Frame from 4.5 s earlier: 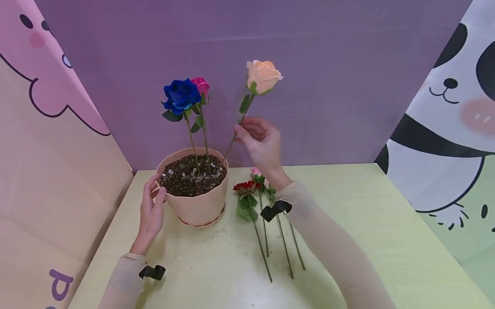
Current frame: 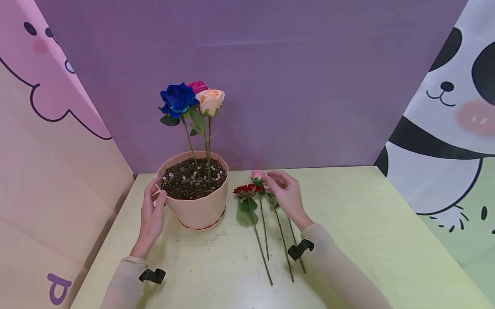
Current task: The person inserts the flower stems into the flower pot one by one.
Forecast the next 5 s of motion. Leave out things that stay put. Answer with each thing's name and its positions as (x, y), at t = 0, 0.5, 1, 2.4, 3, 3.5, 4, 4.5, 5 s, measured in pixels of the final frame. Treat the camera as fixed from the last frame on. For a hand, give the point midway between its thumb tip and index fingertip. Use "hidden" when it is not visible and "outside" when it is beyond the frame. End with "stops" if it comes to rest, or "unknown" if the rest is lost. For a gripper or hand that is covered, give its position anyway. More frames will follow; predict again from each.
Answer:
white rose: (292, 228) (292, 228) (292, 228) (287, 210) (291, 201) (296, 187) (299, 175) (301, 164) (284, 143)
right hand: (274, 175) (288, 184) (295, 197) (295, 204) (298, 196) (300, 189) (299, 181) (294, 170) (283, 151)

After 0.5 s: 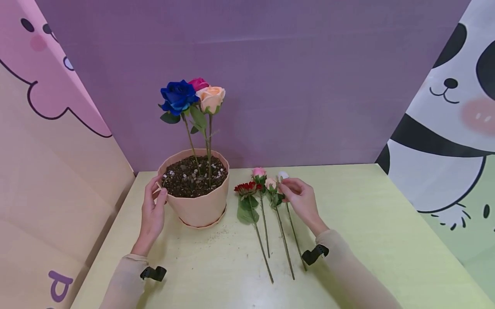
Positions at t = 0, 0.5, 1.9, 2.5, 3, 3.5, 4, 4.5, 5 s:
white rose: (288, 210) (288, 210) (289, 208) (291, 200) (295, 188) (293, 177) (289, 164) (280, 141) (268, 121)
right hand: (289, 182) (296, 195) (296, 202) (299, 194) (302, 186) (300, 178) (295, 167) (284, 149) (265, 135)

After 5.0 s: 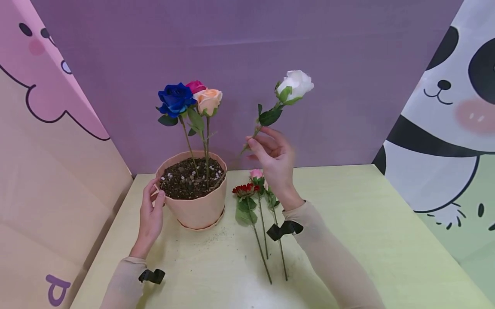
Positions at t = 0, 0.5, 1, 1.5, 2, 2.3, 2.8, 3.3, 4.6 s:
white rose: (265, 123) (218, 126) (189, 134) (173, 140) (177, 137) (178, 139) (176, 137) (171, 139) (171, 139)
right hand: (262, 137) (222, 144) (201, 150) (191, 162) (194, 164) (194, 167) (195, 166) (192, 167) (221, 166)

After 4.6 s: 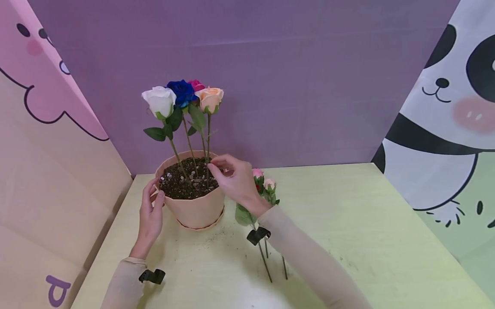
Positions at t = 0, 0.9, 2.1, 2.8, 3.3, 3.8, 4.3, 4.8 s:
red gerbera flower: (251, 216) (251, 216) (250, 215) (248, 215) (247, 207) (252, 190) (255, 173) (256, 148)
right hand: (221, 165) (254, 193) (258, 216) (257, 215) (258, 208) (262, 193) (264, 179) (264, 154)

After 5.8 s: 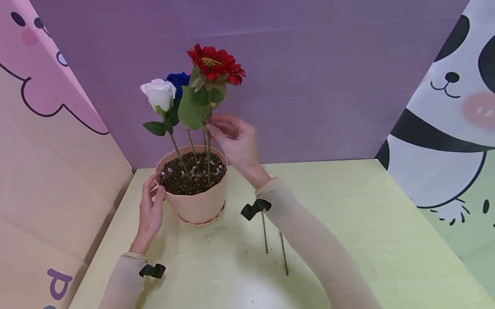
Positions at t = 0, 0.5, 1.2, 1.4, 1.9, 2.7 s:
red gerbera flower: (208, 112) (193, 129) (199, 131) (201, 131) (206, 138) (206, 130)
right hand: (220, 126) (207, 141) (209, 149) (210, 148) (209, 160) (209, 156)

